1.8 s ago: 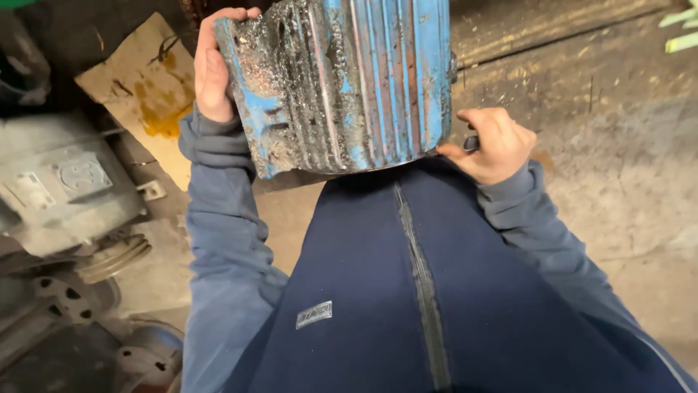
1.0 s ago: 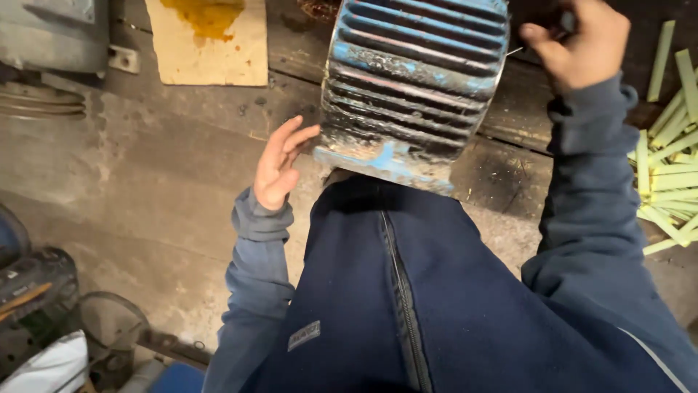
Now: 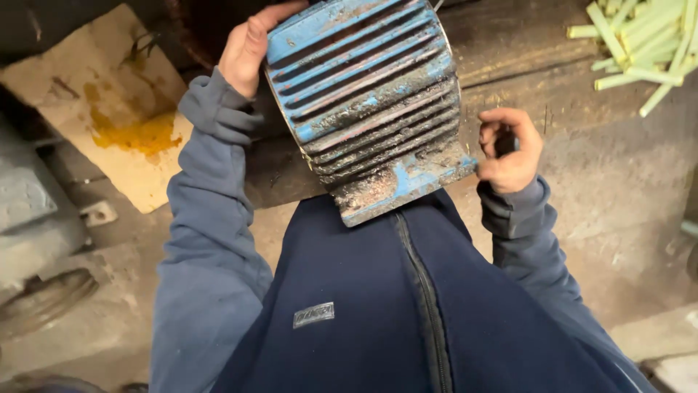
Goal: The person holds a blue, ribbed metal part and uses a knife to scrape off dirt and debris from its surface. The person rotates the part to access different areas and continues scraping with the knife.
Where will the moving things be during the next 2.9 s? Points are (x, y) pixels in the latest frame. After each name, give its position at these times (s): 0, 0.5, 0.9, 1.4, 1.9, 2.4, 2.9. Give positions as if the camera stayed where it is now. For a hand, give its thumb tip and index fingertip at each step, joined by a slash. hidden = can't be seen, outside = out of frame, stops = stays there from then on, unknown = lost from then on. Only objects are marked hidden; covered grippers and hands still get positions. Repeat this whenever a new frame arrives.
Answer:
blue ribbed metal motor housing: (369, 104) (371, 104) (371, 95) (361, 112) (361, 108) (432, 80) (361, 191)
black-handled knife: (506, 142) (566, 60) outside (545, 167) (517, 47) outside (353, 53)
left hand: (254, 26)/(302, 6) (263, 159)/(265, 107) (329, 213)/(286, 176) (255, 130)/(254, 79) (332, 35)/(364, 25) (323, 68)/(326, 64) (334, 68)/(335, 60)
right hand: (476, 163)/(491, 114) (534, 63)/(525, 48) outside (643, 226)/(628, 224) (581, 44)/(472, 88) outside/(369, 53) (419, 72)/(362, 72)

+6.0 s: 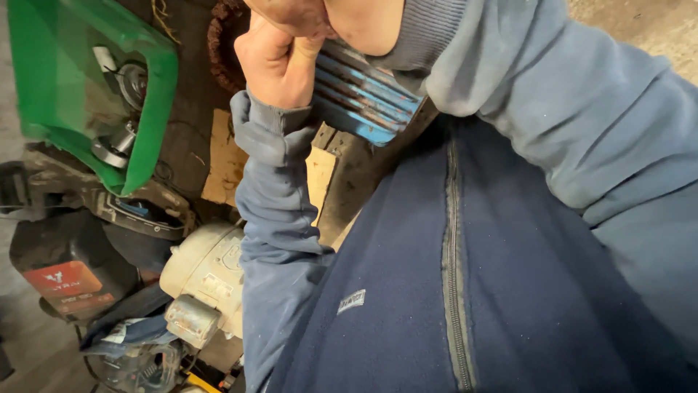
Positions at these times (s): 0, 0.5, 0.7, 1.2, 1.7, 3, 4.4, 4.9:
blue ribbed metal motor housing: (365, 93) (365, 93) (365, 93) (365, 93) (365, 93) (365, 93) outside outside
black-handled knife: hidden hidden hidden hidden hidden (680, 72) outside outside
left hand: (323, 20)/(325, 24) (334, 35)/(332, 33) (341, 42)/(341, 42) (358, 53)/(355, 52) (376, 76)/(370, 79) (386, 236)/(383, 235) outside (246, 23)/outside

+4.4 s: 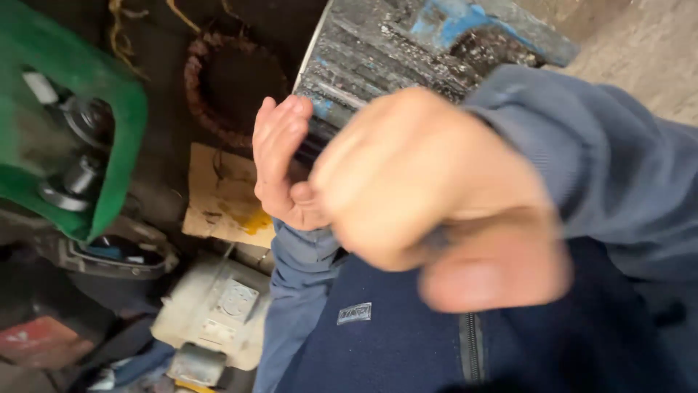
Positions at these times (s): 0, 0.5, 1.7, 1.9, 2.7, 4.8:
blue ribbed metal motor housing: (414, 60) (432, 89) (447, 132) stops
black-handled knife: (438, 237) (364, 255) hidden hidden hidden (379, 257)
left hand: (313, 175)/(303, 120) (308, 167)/(300, 126) (208, 196)/(248, 175) (202, 168)/(235, 162) (300, 124)/(296, 106) (387, 174)/(388, 160)
right hand: (429, 276)/(454, 223) (352, 313)/(404, 252) (229, 275)/(305, 227) (207, 248)/(293, 208) (211, 273)/(281, 254) outside/(369, 320)

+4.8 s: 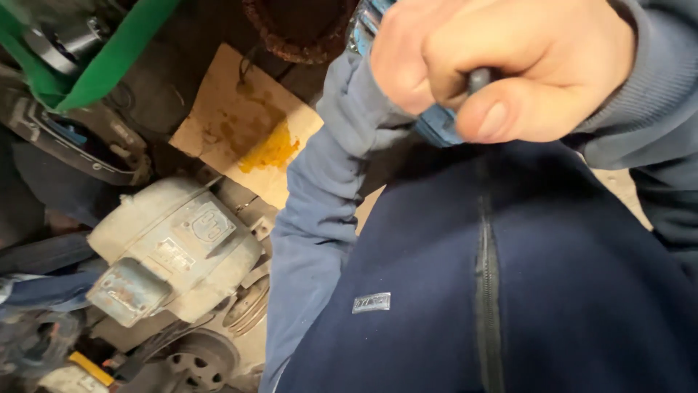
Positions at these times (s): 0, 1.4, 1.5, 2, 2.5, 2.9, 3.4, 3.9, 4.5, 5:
blue ribbed metal motor housing: (436, 120) (436, 120) (436, 120) (436, 120) outside (477, 11) stops
black-handled knife: (479, 80) hidden hidden hidden hidden (659, 120) (627, 161) (546, 209) (555, 186) (543, 136)
left hand: (479, 41)/(495, 10) outside outside outside (463, 55)/(458, 32) (587, 123)/(606, 103) (593, 125)/(616, 112) (539, 188)/(563, 193) (547, 131)/(596, 129) (519, 114)/(571, 94)
right hand: (480, 133)/(481, 101) outside/(550, 12) outside outside outside/(534, 46) outside (655, 221)/(645, 193) (579, 251)/(587, 214) (592, 242)/(594, 194) (582, 207)/(577, 172)

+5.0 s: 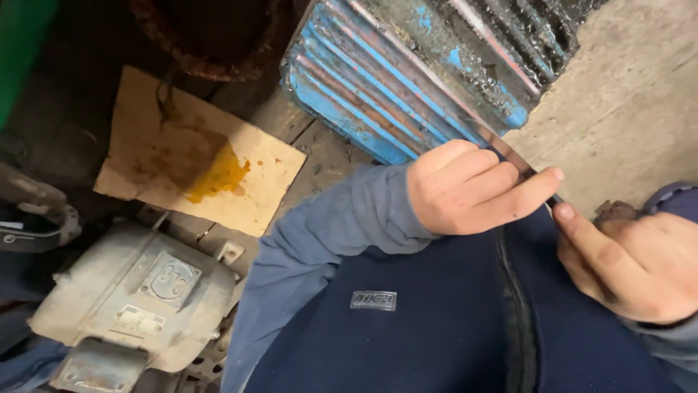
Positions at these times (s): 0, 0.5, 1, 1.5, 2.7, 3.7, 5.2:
black-handled knife: (523, 169) (442, 88) (452, 116) (441, 127) (424, 120) (406, 86) (409, 91)
left hand: (509, 177)/(565, 175) (487, 184)/(493, 151) (453, 196)/(440, 163) (423, 224)/(428, 211) (419, 223)/(433, 221) (423, 236)/(441, 224) (423, 234)/(440, 222)
right hand: (565, 236)/(561, 213) (495, 165)/(473, 113) (482, 182)/(462, 131) (488, 200)/(466, 156) (468, 189)/(442, 142) (454, 150)/(442, 101) (456, 149)/(448, 98)

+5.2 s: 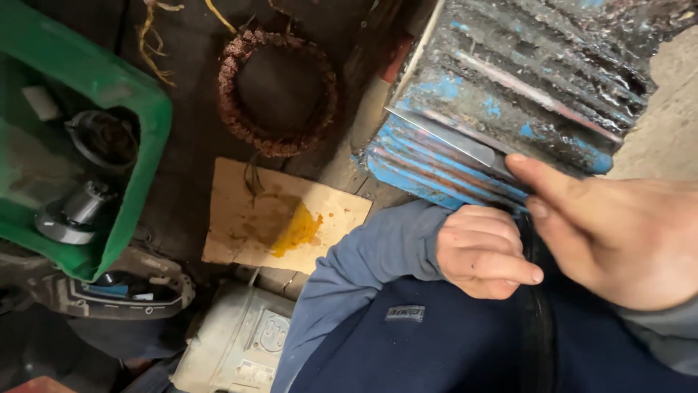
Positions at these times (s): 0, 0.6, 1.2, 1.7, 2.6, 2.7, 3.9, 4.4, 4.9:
blue ribbed metal motor housing: (518, 93) (518, 93) (518, 93) (538, 84) (495, 70) (519, 59) (580, 32) stops
black-handled knife: (480, 153) (511, 161) (553, 60) (474, 60) (427, 76) (443, 76) (584, 167) (573, 177) (610, 184)
left hand: (516, 283)/(534, 271) (527, 276)/(544, 267) (597, 188)/(624, 174) (648, 108)/(521, 64) (598, 127)/(510, 78) (580, 136)/(522, 90) (543, 203)/(542, 200) (537, 205)/(539, 201) (519, 211)/(515, 211)
right hand: (540, 200)/(524, 157) (566, 201)/(551, 153) (639, 54)/(592, 16) outside/(493, 36) (579, 60)/(475, 49) (584, 74)/(501, 43) (689, 222)/(621, 171) (674, 193)/(593, 184) (643, 205)/(639, 169)

